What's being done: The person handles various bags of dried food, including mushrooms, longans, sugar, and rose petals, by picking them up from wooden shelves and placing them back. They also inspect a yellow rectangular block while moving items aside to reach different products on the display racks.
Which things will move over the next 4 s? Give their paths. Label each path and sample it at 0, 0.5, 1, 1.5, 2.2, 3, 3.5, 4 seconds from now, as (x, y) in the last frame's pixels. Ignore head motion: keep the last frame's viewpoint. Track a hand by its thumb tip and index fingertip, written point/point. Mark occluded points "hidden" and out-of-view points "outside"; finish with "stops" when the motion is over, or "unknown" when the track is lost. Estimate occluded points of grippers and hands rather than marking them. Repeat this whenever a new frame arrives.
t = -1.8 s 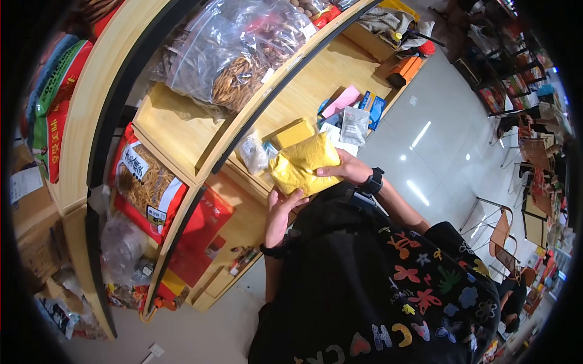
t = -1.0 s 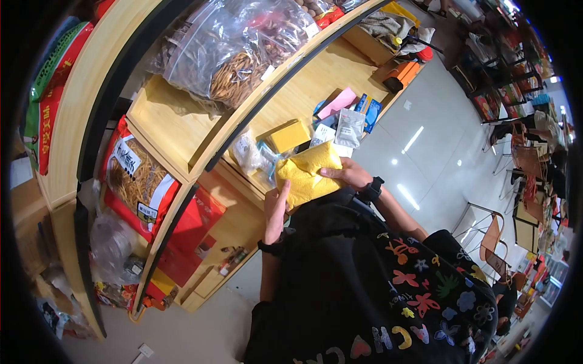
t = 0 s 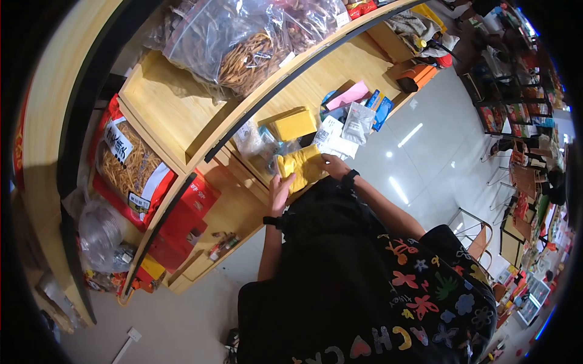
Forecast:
bag of yellow grain: (302, 167) (294, 122) (292, 118) (291, 117) (293, 116) stops
left hand: (294, 174)/(293, 173) (287, 128)/(273, 122) (294, 144)/(287, 120) (289, 140)/(286, 122) (294, 141)/(287, 121) (248, 80)/(220, 87) (264, 76)/(248, 74) (268, 72)/(235, 56)
right hand: (317, 163)/(318, 162) (312, 123)/(311, 117) (313, 134)/(307, 120) (316, 133)/(306, 121) (313, 133)/(305, 122) (341, 139)/(335, 127) (395, 143)/(393, 140) (398, 134)/(395, 132)

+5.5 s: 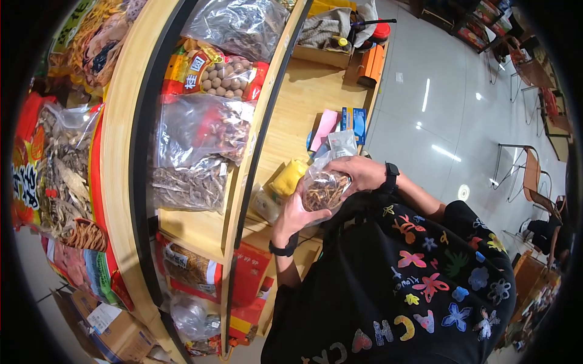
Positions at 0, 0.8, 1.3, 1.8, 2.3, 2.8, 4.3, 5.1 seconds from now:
clear bag of thin orange-brown strips: (323, 189) (327, 179) (335, 118) (336, 95) stops
clear bag of reddish dried pieces: (222, 129) (222, 129) (222, 129) (222, 129) (222, 129) (220, 128) (288, 180) (313, 182)
left hand: (329, 211)/(312, 175) (314, 184)/(317, 171) (312, 174)/(314, 171) (320, 199)/(322, 198) (283, 182)/(283, 177) (239, 151)/(228, 156) (274, 205)/(265, 192) (285, 194)/(288, 188)
right hand: (344, 200)/(327, 173) (338, 163)/(328, 148) (348, 106)/(348, 109) (342, 89)/(349, 90) (365, 105)/(366, 110) (393, 122)/(391, 124) (308, 178)/(297, 165) (336, 178)/(331, 173)

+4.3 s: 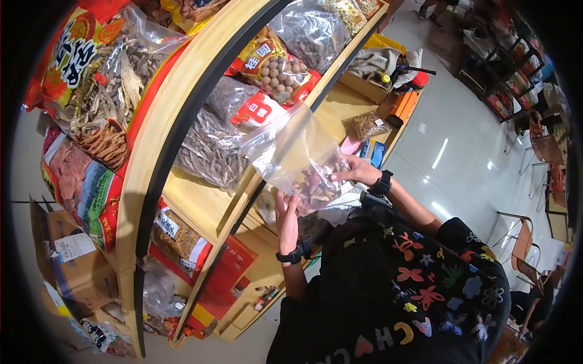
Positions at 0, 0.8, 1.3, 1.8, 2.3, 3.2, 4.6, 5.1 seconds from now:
clear bag of reddish dried pieces: (312, 178) (332, 189) (338, 197) (350, 196) (353, 190) (352, 189) (348, 157) (348, 157)
left hand: (293, 196)/(285, 183) (305, 190)/(309, 186) (307, 192)/(309, 189) (328, 200)/(313, 179) (344, 218)/(336, 194) (344, 203)/(340, 190) (282, 181)/(277, 176) (230, 171)/(213, 173)
right hand: (333, 179)/(325, 166) (355, 189)/(350, 184) (362, 191)/(358, 185) (369, 190)/(369, 191) (372, 177)/(368, 176) (368, 192)/(369, 168) (378, 170)/(383, 157) (400, 182)/(403, 181)

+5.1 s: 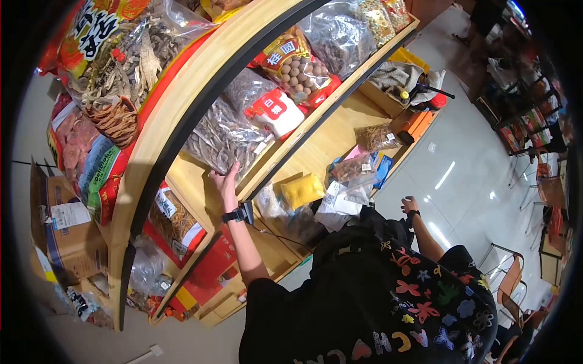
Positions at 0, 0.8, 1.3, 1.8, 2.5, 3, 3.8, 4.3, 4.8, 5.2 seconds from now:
clear bag of gray dried strips: (221, 141) (226, 144) (221, 165) (250, 192) (326, 184) (345, 182) (331, 147) (336, 141) (329, 142) (329, 142)
left hand: (236, 162)/(219, 162) (237, 168)/(225, 157) (213, 186)/(217, 178) (256, 233)/(247, 215) (316, 223)/(309, 207) (336, 212)/(332, 203) (327, 162)/(315, 156) (343, 158)/(340, 153) (218, 150)/(206, 145) (215, 131)/(209, 128)
right hand: (401, 199)/(405, 198) (336, 179)/(335, 174) (316, 182)/(316, 168) (287, 221)/(286, 177) (341, 219)/(341, 196) (354, 209)/(354, 198) (341, 151)/(347, 146) (350, 151)/(352, 152) (397, 164)/(393, 164) (402, 169)/(398, 169)

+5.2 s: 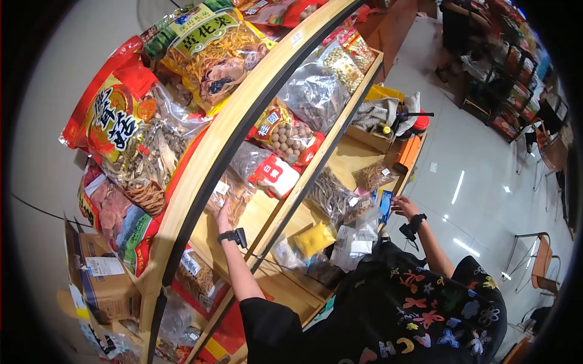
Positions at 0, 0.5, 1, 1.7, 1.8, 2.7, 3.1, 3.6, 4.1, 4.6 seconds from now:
labeled clear bag of tan root slices: (230, 195) (232, 201) (251, 224) (332, 231) (337, 228) (330, 195) stops
clear bag of small dark dried bits: (247, 159) (247, 159) (247, 159) (247, 159) (247, 159) (247, 159) (247, 159) (247, 159) (248, 156) (244, 181)
left hand: (226, 198)/(221, 195) (222, 211)/(226, 207) (246, 247)/(248, 239) (327, 254)/(327, 249) (334, 251)/(333, 247) (330, 208)/(316, 207) (344, 223)/(339, 218) (244, 179)/(244, 179) (241, 158)/(234, 167) (244, 194)/(235, 195)
right hand: (396, 199)/(392, 200) (399, 209)/(398, 211) (355, 219)/(353, 206) (354, 245)/(348, 234) (359, 243)/(353, 233) (343, 198)/(350, 183) (350, 209)/(349, 196) (386, 208)/(388, 206) (392, 216)/(393, 215) (381, 212)/(381, 211)

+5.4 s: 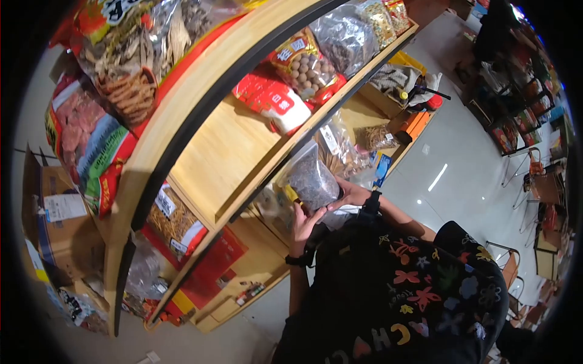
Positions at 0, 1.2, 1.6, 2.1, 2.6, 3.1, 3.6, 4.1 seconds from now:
clear bag of small dark dried bits: (312, 182) (324, 212) (321, 215) (320, 205) (324, 207) stops
red and white sugar bag: (285, 109) (285, 109) (285, 109) (285, 109) (285, 109) (285, 109) (276, 102) (277, 100)
left hand: (320, 209)/(305, 196) (338, 226)/(332, 226) (336, 225)/(329, 223) (329, 212)/(324, 212) (333, 214)/(329, 212) (301, 154)/(299, 148) (290, 122)/(265, 117) (291, 117)/(277, 117)
right hand: (331, 210)/(321, 179) (341, 222)/(333, 204) (338, 219)/(325, 206) (332, 206)/(337, 187) (332, 196)/(335, 190) (305, 118)/(307, 106) (296, 121)/(305, 102) (300, 124)/(304, 100)

